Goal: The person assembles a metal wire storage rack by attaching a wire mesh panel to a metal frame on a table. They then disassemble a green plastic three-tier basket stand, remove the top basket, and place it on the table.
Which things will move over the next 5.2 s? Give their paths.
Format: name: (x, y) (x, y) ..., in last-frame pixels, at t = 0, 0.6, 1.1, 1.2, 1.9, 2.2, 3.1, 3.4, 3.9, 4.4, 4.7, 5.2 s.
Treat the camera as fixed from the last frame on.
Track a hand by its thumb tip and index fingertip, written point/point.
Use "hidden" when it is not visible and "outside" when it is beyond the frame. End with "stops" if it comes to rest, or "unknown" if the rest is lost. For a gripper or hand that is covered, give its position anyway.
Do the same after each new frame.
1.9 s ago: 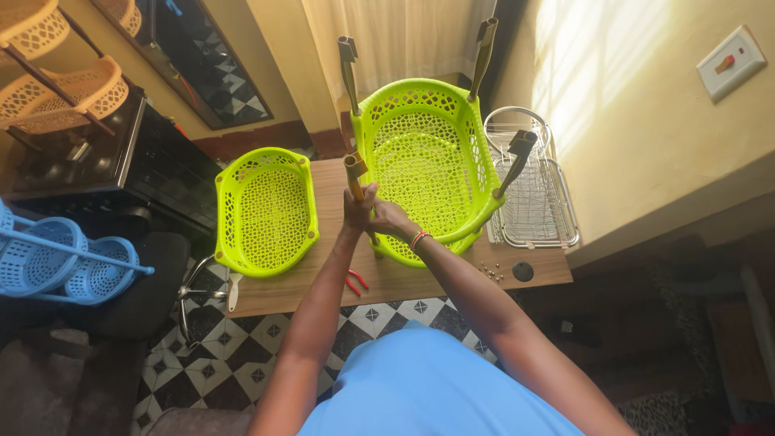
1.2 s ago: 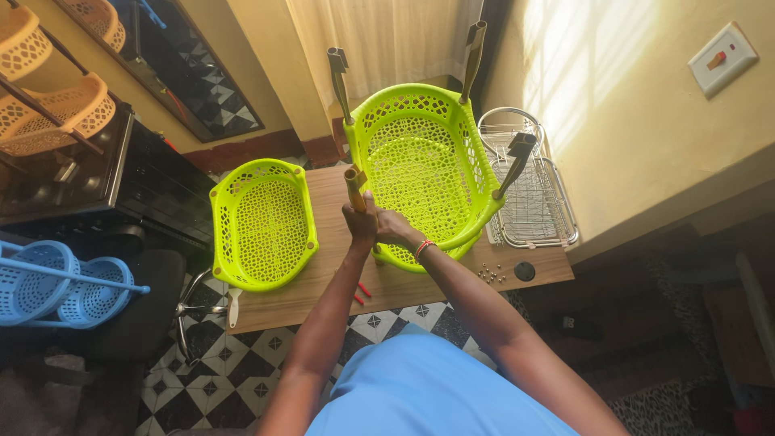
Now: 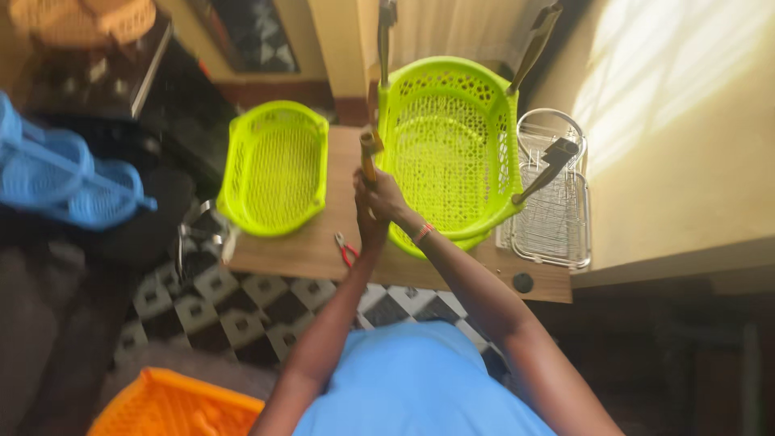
green tiered plastic basket stand: (446, 155) (445, 151) (436, 157) (432, 153) (447, 161) (451, 167) (443, 172) (445, 168) (450, 167) (434, 114) (420, 87) (417, 84)
brown plastic support post: (369, 167) (353, 171) (363, 178) (369, 174) (384, 195) (392, 204) (405, 214) (406, 217) (408, 221) (423, 237) (417, 233) (425, 226)
left hand: (392, 206)/(363, 183) (381, 213)/(360, 191) (360, 213)/(357, 198) (358, 214)/(359, 200) (370, 176)/(375, 176) (375, 168)/(383, 168) (393, 180)/(398, 178) (391, 177)/(399, 177) (409, 152)/(420, 149) (378, 126)/(400, 110) (365, 112)/(389, 87) (362, 98)/(383, 85)
right hand: (357, 186)/(356, 183) (356, 192)/(349, 188) (349, 183)/(353, 175) (354, 181)/(361, 179) (372, 196)/(383, 200) (380, 202)/(392, 203) (391, 208)/(399, 209) (390, 208)/(394, 211) (392, 209)/(396, 212) (407, 202)/(412, 205) (406, 188)/(411, 192) (406, 184)/(413, 187)

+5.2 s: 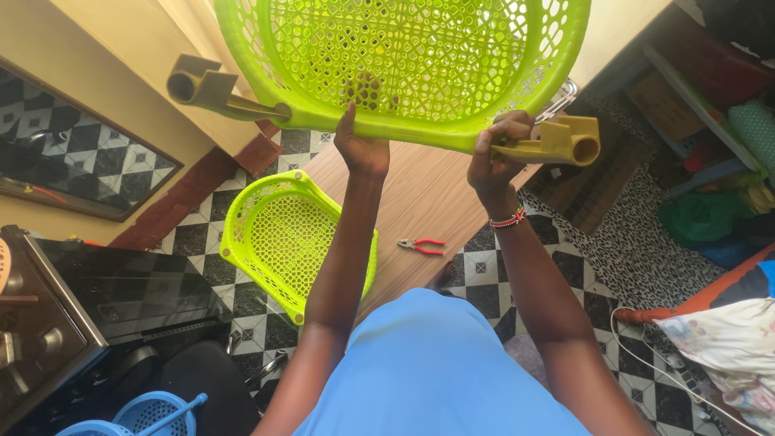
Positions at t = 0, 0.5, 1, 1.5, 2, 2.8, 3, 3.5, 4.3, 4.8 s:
green tiered plastic basket stand: (403, 44) (405, 48) (411, 54) (414, 57) (408, 59) (405, 62) (401, 65) (407, 71) (420, 94) (425, 105)
brown plastic support post: (542, 147) (539, 132) (540, 143) (533, 154) (524, 141) (534, 145) (527, 143) (504, 155) (494, 150) (469, 153)
left hand: (351, 107)/(351, 80) (353, 107)/(356, 84) (356, 110)/(359, 88) (359, 111)/(359, 89) (355, 114)/(358, 94) (352, 116)/(353, 95) (350, 118)/(352, 98) (328, 135)/(350, 104) (340, 148)/(368, 119) (347, 146)/(374, 126)
right hand: (483, 132)/(496, 127) (487, 137)/(492, 122) (488, 149)/(493, 143) (483, 154)/(492, 149) (466, 148)/(476, 150) (485, 147)/(480, 164) (475, 142)/(481, 165) (455, 161)/(463, 176) (456, 163)/(470, 182) (440, 167)/(449, 181)

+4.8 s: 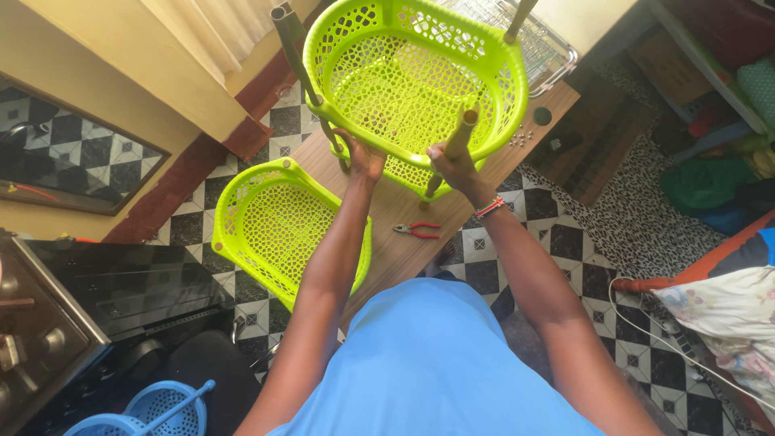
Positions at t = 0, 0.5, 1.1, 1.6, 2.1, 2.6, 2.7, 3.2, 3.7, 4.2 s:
green tiered plastic basket stand: (414, 87) (416, 85) (412, 78) (394, 82) (389, 83) (388, 83) (393, 90) (397, 88) (391, 90) (387, 94)
brown plastic support post: (459, 137) (453, 131) (433, 123) (403, 140) (396, 153) (387, 167) (388, 176) (379, 171) (329, 152) (354, 209)
left hand: (335, 131)/(363, 109) (362, 136)/(353, 125) (409, 163)/(413, 141) (385, 158)/(387, 148) (391, 168)/(386, 156) (414, 183)/(374, 184) (423, 174)/(375, 187) (405, 164)/(381, 182) (403, 163)/(376, 177) (390, 230)/(385, 225)
right hand: (430, 152)/(440, 166) (424, 145)/(429, 160) (409, 152)/(406, 157) (387, 170)/(387, 171) (389, 181)/(392, 182) (373, 191)/(388, 183) (381, 201)/(388, 187) (366, 194)/(382, 187) (334, 189)/(343, 186) (373, 211)/(350, 212)

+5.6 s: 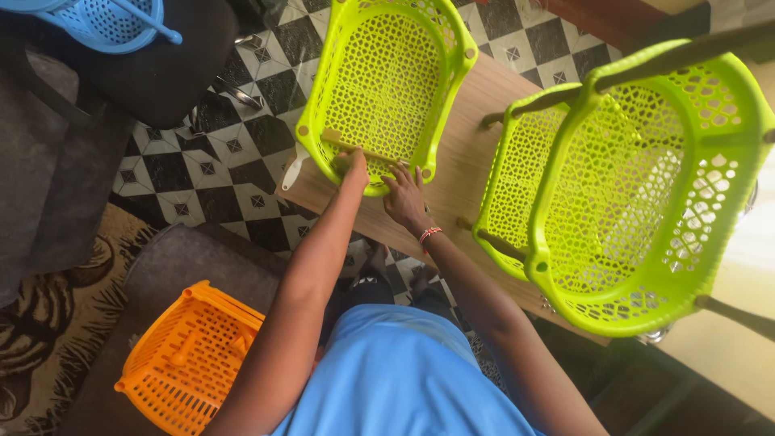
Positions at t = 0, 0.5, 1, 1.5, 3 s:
brown plastic support post: (361, 151) (361, 150) (420, 202) (445, 229) (445, 229)
left hand: (360, 140)/(353, 138) (366, 147)/(360, 140) (446, 192)/(444, 179) (627, 268)/(629, 259) (634, 286)/(649, 253)
right hand: (388, 197)/(383, 178) (402, 198)/(391, 184) (474, 240)/(471, 233) (664, 297)/(677, 297) (726, 257)/(678, 255)

